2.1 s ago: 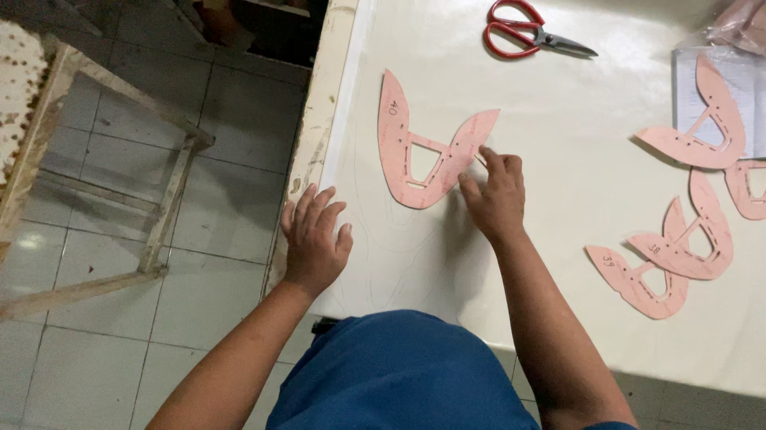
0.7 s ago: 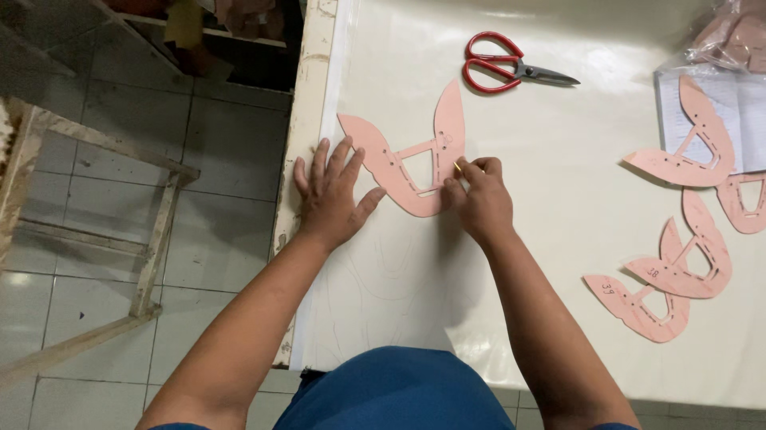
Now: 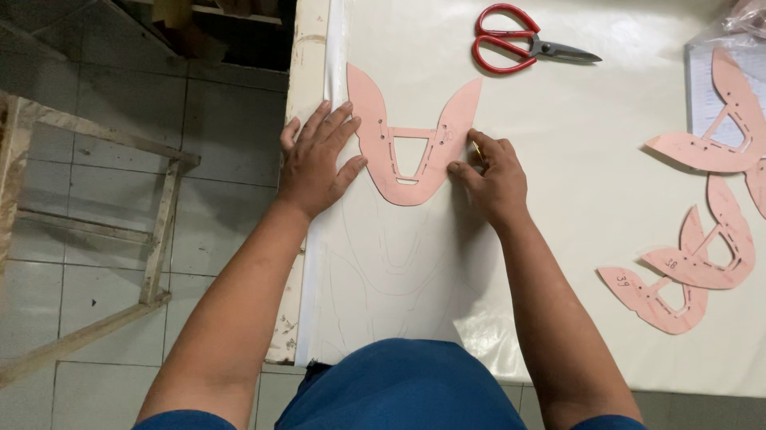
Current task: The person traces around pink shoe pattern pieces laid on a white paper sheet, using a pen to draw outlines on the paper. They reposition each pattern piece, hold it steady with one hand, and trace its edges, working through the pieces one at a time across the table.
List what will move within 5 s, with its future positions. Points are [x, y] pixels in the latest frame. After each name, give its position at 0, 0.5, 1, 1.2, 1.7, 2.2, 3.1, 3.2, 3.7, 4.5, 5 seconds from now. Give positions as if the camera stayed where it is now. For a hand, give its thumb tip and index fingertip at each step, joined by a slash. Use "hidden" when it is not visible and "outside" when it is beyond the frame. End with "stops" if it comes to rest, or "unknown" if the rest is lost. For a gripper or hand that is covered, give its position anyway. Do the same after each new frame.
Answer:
thin yellow pen: [476, 149] [481, 152] [480, 151] [481, 152] [481, 151] [480, 153] [479, 152] [480, 152] [475, 134] [379, 137] [370, 55]
left hand: [363, 161]/[357, 123] [368, 168]/[361, 125] [367, 166]/[357, 123] [369, 166]/[357, 122] [369, 165]/[358, 122] [368, 164]/[358, 122] [375, 174]/[368, 131] [383, 186]/[366, 133] [388, 142]/[367, 116] [421, 170]/[409, 136] [405, 183]/[404, 143]
right hand: [452, 168]/[471, 133] [451, 173]/[474, 133] [456, 169]/[472, 136] [457, 169]/[472, 134] [457, 168]/[473, 134] [456, 169]/[474, 133] [456, 169]/[474, 134] [456, 170]/[473, 135] [460, 145]/[471, 130] [376, 143]/[378, 153] [370, 49]/[371, 58]

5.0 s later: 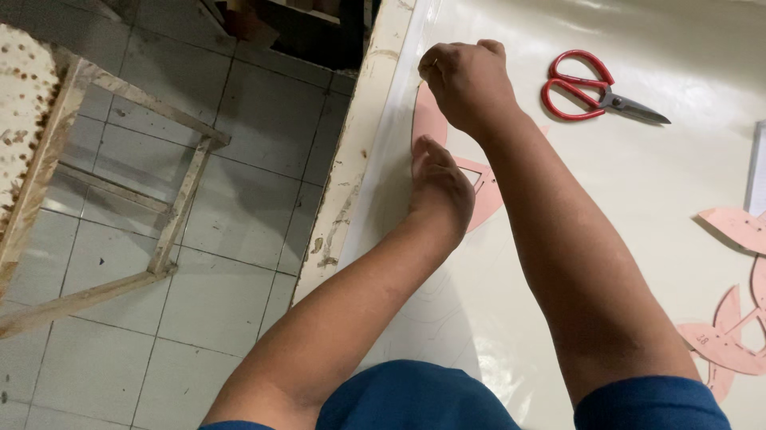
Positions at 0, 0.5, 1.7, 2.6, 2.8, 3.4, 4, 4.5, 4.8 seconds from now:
thin yellow pen: [427, 72] [450, 99] [456, 164] [492, 167] [498, 159] [528, 128] [548, 139] [456, 233] [422, 215]
left hand: [437, 202]/[442, 162] [432, 188]/[418, 146] [417, 178]/[427, 158] [416, 183]/[430, 151] [418, 188]/[463, 158] [417, 190]/[462, 161] [410, 192]/[461, 164] [412, 194]/[423, 159] [412, 183]/[430, 152]
right hand: [430, 66]/[428, 74] [450, 96]/[448, 102] [464, 170]/[462, 165] [494, 167]/[490, 166] [504, 157]/[504, 155] [529, 126]/[529, 125] [547, 135]/[546, 134] [456, 240]/[456, 235] [420, 219]/[420, 213]

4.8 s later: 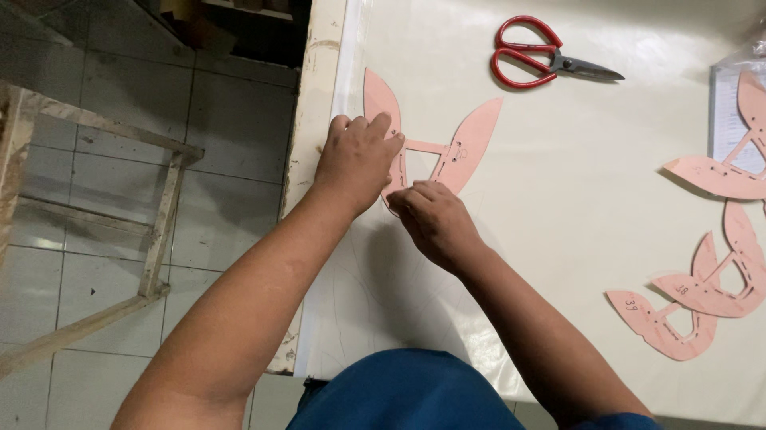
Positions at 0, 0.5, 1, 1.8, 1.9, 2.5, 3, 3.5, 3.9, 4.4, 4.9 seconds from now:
thin yellow pen: [396, 204] [405, 142] [382, 130] [436, 143] [435, 149] [410, 175] [413, 188] [420, 194] [450, 181] [450, 171] [462, 150]
left hand: [384, 173]/[398, 140] [409, 161]/[404, 125] [430, 173]/[423, 149] [385, 168]/[389, 160] [385, 172]/[388, 162] [391, 183]/[389, 164] [393, 179]/[389, 164] [389, 172]/[389, 158] [386, 172]/[389, 152] [385, 174]/[386, 160] [386, 176]/[387, 161]
right hand: [395, 208]/[394, 202] [408, 150]/[409, 145] [388, 141]/[385, 145] [431, 141]/[433, 137] [432, 150]/[433, 146] [414, 181]/[409, 175] [418, 195]/[414, 187] [425, 206]/[423, 200] [451, 184]/[453, 181] [451, 176]/[450, 173] [458, 158]/[459, 154]

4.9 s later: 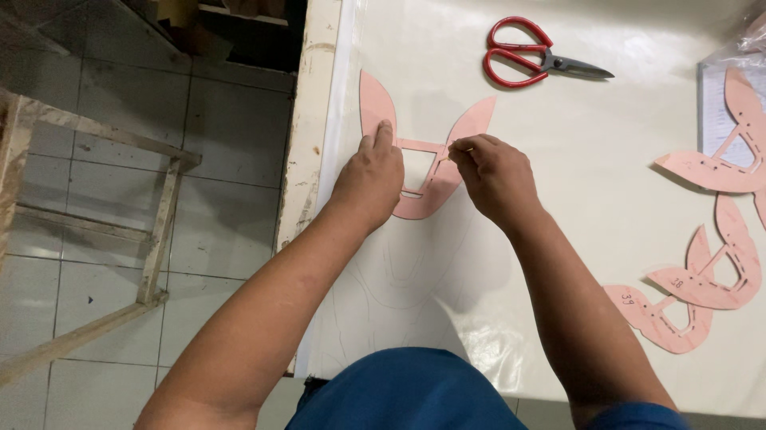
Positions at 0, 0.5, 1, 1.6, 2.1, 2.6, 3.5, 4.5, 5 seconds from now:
pink shoe pattern piece marked 40: [418, 158] [418, 158] [418, 158] [418, 158] [418, 158] [419, 154] [417, 242] [472, 109] [425, 79]
thin yellow pen: [457, 150] [464, 159] [473, 144] [410, 146] [407, 132] hidden hidden hidden [482, 82]
red-handled scissors: [547, 62] [547, 62] [547, 62] [547, 62] [547, 62] [547, 62] [547, 62] [606, 74] [608, 75]
left hand: [383, 177]/[383, 162] [387, 180]/[386, 163] [395, 196]/[387, 159] [388, 187]/[385, 159] [391, 187]/[387, 157] [392, 189]/[383, 152] [446, 314]/[418, 241] [401, 142]/[400, 89] [379, 105]/[370, 56]
right hand: [454, 158]/[455, 154] [462, 161]/[464, 158] [471, 147]/[473, 144] [413, 148]/[412, 141] [411, 136]/[407, 130] [458, 198]/[456, 178] [451, 274]/[426, 260] [536, 106]/[547, 93] [467, 93]/[483, 57]

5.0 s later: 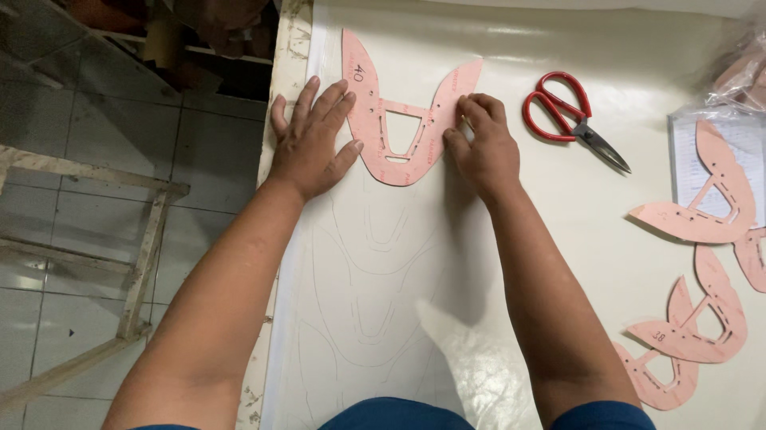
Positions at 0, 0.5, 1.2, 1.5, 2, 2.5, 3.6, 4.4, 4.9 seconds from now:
thin yellow pen: [462, 122] [469, 123] [478, 120] [478, 121] [476, 121] [475, 122] [370, 95] [371, 19] [407, 92]
left hand: [359, 144]/[350, 98] [360, 138]/[349, 92] [361, 139]/[354, 94] [361, 137]/[354, 92] [364, 139]/[353, 93] [364, 140]/[366, 104] [420, 140]/[407, 101] [405, 108]/[386, 70] [383, 145]/[379, 85]
right hand: [447, 132]/[462, 98] [456, 130]/[469, 99] [460, 130]/[470, 99] [461, 131]/[471, 102] [459, 131]/[472, 102] [456, 131]/[469, 101] [366, 104]/[368, 106] [375, 9]/[375, 11] [414, 87]/[413, 89]

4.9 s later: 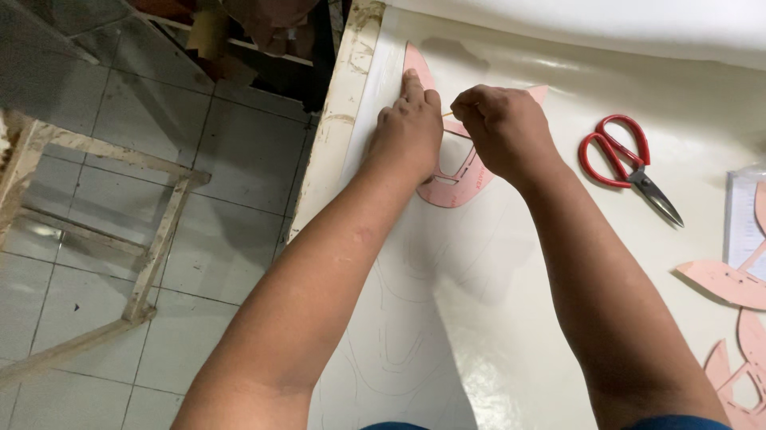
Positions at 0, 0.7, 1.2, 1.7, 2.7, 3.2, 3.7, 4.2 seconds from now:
thin yellow pen: [452, 112] [450, 128] [480, 142] [493, 124] [525, 87] [548, 82] [553, 92] [487, 185]
left hand: [417, 160]/[421, 100] [414, 156]/[415, 90] [415, 142]/[411, 95] [418, 143]/[462, 116] [412, 148]/[456, 118] [410, 146]/[457, 122] [409, 145]/[458, 119] [408, 157]/[450, 107]
right hand: [461, 108]/[458, 109] [457, 125]/[456, 122] [484, 146]/[482, 151] [504, 116]/[505, 118] [533, 78]/[533, 81] [560, 72]/[561, 76] [565, 87]/[560, 89] [491, 191]/[492, 186]

